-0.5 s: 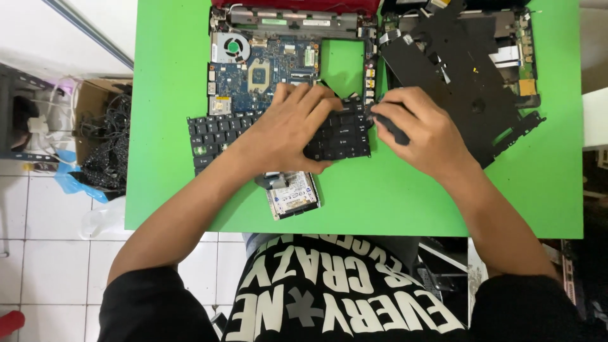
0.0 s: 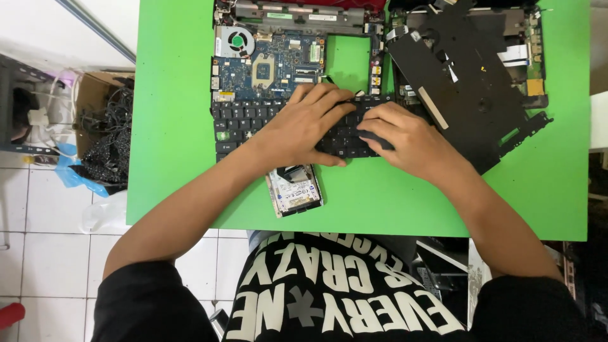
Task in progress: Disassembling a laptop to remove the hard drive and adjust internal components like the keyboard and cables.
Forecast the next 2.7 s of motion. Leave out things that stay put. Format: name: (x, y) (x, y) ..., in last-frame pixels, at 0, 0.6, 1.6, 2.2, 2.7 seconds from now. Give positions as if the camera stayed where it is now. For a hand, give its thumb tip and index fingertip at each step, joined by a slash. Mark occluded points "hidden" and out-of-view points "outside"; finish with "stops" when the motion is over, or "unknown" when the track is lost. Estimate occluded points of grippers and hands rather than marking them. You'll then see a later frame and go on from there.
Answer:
small black hand tool: (376, 140) (369, 142) (364, 149) (376, 158) (373, 132)
right hand: (366, 138)/(361, 128) (360, 140)/(357, 132) (358, 149)/(356, 143) (370, 163)/(367, 153) (363, 129)/(362, 121)

